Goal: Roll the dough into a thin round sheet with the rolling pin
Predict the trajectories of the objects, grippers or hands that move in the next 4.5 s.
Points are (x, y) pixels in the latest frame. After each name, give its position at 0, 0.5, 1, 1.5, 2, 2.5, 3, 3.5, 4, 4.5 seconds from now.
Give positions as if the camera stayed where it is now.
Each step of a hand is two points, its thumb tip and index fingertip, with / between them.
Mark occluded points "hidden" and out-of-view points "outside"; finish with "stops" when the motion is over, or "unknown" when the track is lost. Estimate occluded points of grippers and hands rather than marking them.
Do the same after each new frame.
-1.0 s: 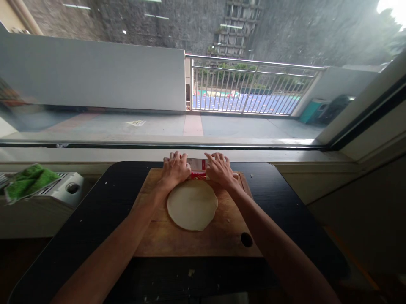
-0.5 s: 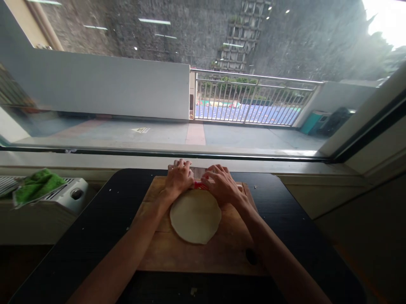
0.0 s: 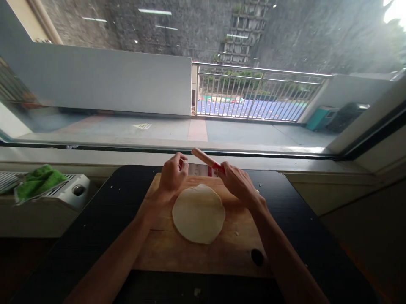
wooden rolling pin with red label: (219, 168) (215, 181) (213, 183) (217, 178) (215, 178) (215, 180) (211, 181) (211, 180) (211, 180) (219, 180)
left hand: (185, 163)/(187, 162) (200, 188)/(197, 187) (200, 188)/(196, 186) (201, 189)/(203, 182) (199, 190)/(202, 187) (199, 191)/(200, 191) (197, 189)/(196, 189) (194, 188)/(195, 190) (192, 188)/(192, 190) (192, 173)/(190, 177)
right hand: (217, 173)/(219, 173) (210, 187)/(208, 178) (206, 189)/(212, 189) (208, 187)/(209, 180) (208, 189)/(210, 184) (209, 190)/(207, 182) (206, 190)/(208, 184) (204, 189)/(207, 183) (207, 188)/(206, 181) (211, 180)/(210, 179)

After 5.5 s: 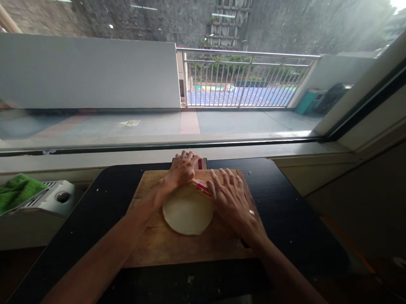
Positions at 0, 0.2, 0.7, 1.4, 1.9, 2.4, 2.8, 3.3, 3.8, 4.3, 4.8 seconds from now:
wooden rolling pin with red label: (206, 189) (208, 186) (201, 191) (205, 190) (207, 181) (206, 189) (205, 180) (206, 185) (207, 185) (203, 194) (204, 194)
left hand: (195, 168)/(201, 160) (197, 163)/(203, 156) (189, 176)/(191, 161) (190, 176)/(190, 160) (190, 162)/(190, 146) (192, 174)/(192, 157) (190, 167)/(187, 154) (194, 166)/(194, 152) (206, 161)/(207, 149) (183, 181)/(187, 165) (181, 174)/(185, 159)
right hand: (212, 186)/(211, 172) (215, 183)/(212, 172) (207, 191)/(207, 172) (210, 176)/(214, 162) (213, 163)/(216, 152) (212, 174)/(216, 160) (210, 159)/(212, 147) (212, 179)/(213, 164) (205, 188)/(212, 173) (210, 189)/(212, 176) (214, 190)/(214, 177)

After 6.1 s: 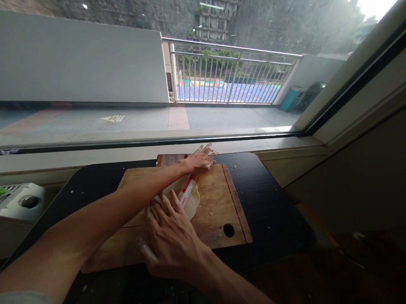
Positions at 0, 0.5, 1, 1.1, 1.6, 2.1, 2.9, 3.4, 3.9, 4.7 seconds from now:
wooden rolling pin with red label: (187, 191) (179, 190) (186, 190) (185, 192) (186, 191) (186, 199) (184, 202) (180, 195) (179, 190) (176, 183)
left hand: (215, 161)/(218, 153) (236, 177)/(239, 164) (235, 161)/(240, 150) (207, 137)/(214, 124) (165, 177)/(166, 162) (170, 172)/(174, 158) (160, 192)/(165, 175) (153, 180)/(155, 162) (158, 171)/(158, 158) (156, 161)/(154, 148)
right hand: (141, 240)/(144, 204) (129, 215)/(127, 194) (139, 206)/(135, 185) (157, 200)/(159, 176) (203, 175)/(204, 162) (208, 196)/(208, 174) (205, 177)/(206, 161) (189, 175)/(187, 158) (184, 170)/(183, 154) (184, 170)/(184, 154)

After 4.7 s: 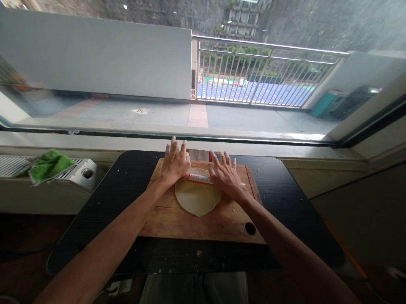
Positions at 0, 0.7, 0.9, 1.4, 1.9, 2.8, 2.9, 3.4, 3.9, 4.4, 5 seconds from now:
wooden rolling pin with red label: (200, 177) (200, 179) (200, 177) (199, 184) (204, 175) (204, 171) (205, 171) (202, 177) (201, 170) (203, 174) (208, 173)
left hand: (185, 154)/(184, 143) (194, 149)/(193, 139) (200, 148)/(200, 138) (189, 157)/(187, 147) (197, 144)/(195, 135) (191, 147)/(191, 139) (192, 147)/(190, 140) (189, 164)/(187, 153) (192, 164)/(186, 155) (192, 161)/(187, 152) (193, 154)/(190, 147)
right hand: (209, 167)/(210, 151) (205, 173)/(210, 159) (203, 175)/(208, 160) (200, 179)/(205, 163) unknown

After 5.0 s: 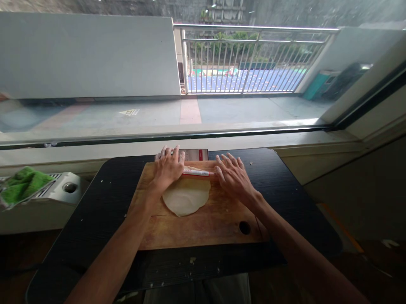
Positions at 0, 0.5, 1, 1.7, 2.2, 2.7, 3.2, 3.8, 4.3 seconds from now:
wooden rolling pin with red label: (199, 172) (206, 171) (210, 183) (191, 204) (194, 194) (194, 198) (195, 190) (195, 184) (196, 191)
round dough sheet: (187, 193) (187, 193) (193, 200) (194, 196) stops
left hand: (180, 154)/(178, 147) (158, 171)/(159, 166) (166, 184)/(162, 191) (173, 178)/(177, 165) (178, 157)/(180, 148) (164, 176)/(165, 161) (173, 168)/(174, 153) (171, 163)/(168, 148) (168, 176)/(166, 159)
right hand: (216, 169)/(214, 158) (212, 176)/(211, 172) (215, 190)/(217, 187) (201, 197)/(203, 177) (204, 182)/(207, 165) (212, 187)/(214, 168) (213, 178)/(215, 161) (214, 167)/(216, 153) (211, 185)/(212, 167)

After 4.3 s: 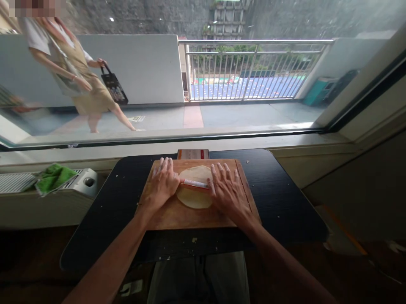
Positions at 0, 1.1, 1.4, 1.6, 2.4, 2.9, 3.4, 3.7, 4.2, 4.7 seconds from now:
wooden rolling pin with red label: (199, 184) (199, 180) (202, 175) (203, 176) (196, 179) (195, 179) (197, 173) (198, 170) (198, 174) (194, 177)
left hand: (174, 172)/(172, 157) (177, 163)/(174, 151) (188, 152)/(184, 139) (189, 153)/(187, 139) (179, 179)/(173, 169) (171, 174)/(166, 161) (182, 152)/(179, 142) (194, 146)/(195, 136) (185, 162)/(185, 150) (183, 185)/(175, 168)
right hand: (211, 178)/(213, 163) (212, 171)/(216, 159) (210, 178)/(213, 163) (208, 180)/(211, 165) (197, 153)/(195, 141) (202, 163)/(198, 148) (206, 169)/(207, 156) (202, 172)/(205, 158) (203, 167)/(205, 155) (193, 154)/(190, 144)

